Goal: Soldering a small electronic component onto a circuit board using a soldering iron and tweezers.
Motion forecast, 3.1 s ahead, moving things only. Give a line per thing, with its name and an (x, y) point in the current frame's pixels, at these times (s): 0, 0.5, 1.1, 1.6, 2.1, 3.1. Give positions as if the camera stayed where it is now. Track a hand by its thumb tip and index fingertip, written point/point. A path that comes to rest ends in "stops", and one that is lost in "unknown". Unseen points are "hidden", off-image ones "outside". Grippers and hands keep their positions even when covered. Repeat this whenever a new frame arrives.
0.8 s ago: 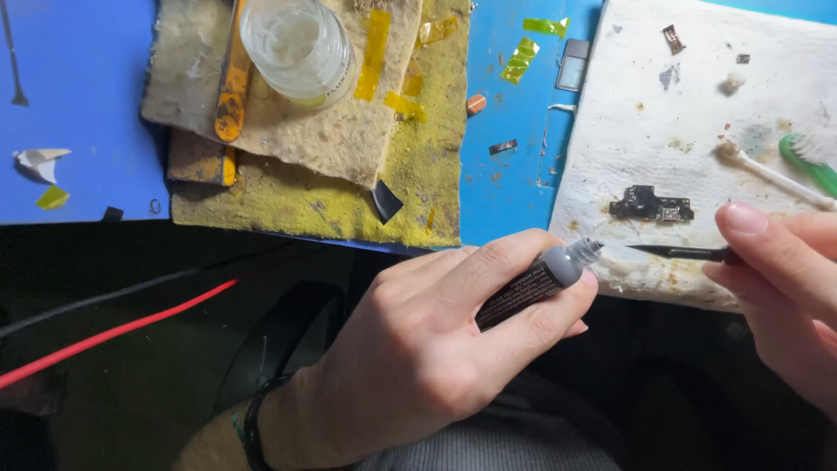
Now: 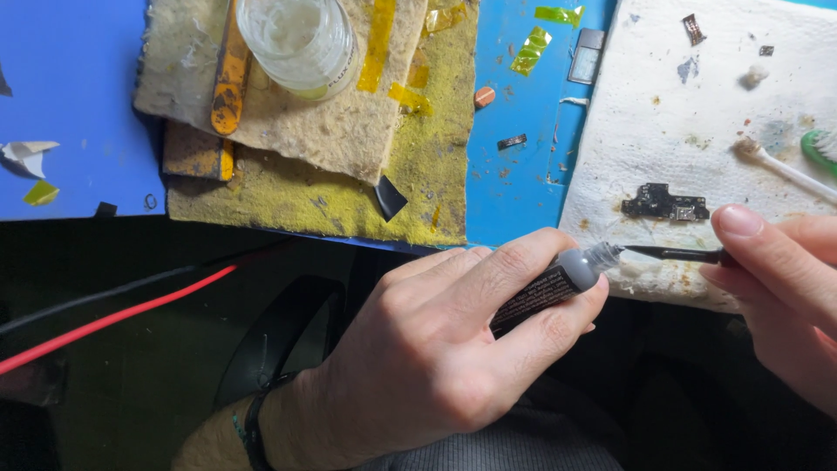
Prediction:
black paste tube with gray nozzle: (551, 285) (550, 286) (551, 283) (570, 247) (577, 245) (580, 249)
thin dark metal scalpel: (688, 255) (693, 255) (700, 253) (750, 243) (703, 223) (705, 218)
left hand: (581, 291)/(599, 291) (582, 292)/(599, 290) (588, 301)/(605, 289) (591, 247)/(606, 247) (591, 245)/(595, 256) (596, 248)/(593, 258)
right hand: (725, 258)/(732, 211) (731, 257)/(739, 213) (750, 259)/(754, 211) (780, 252)/(769, 207) (749, 249)/(746, 199) (750, 241)/(750, 197)

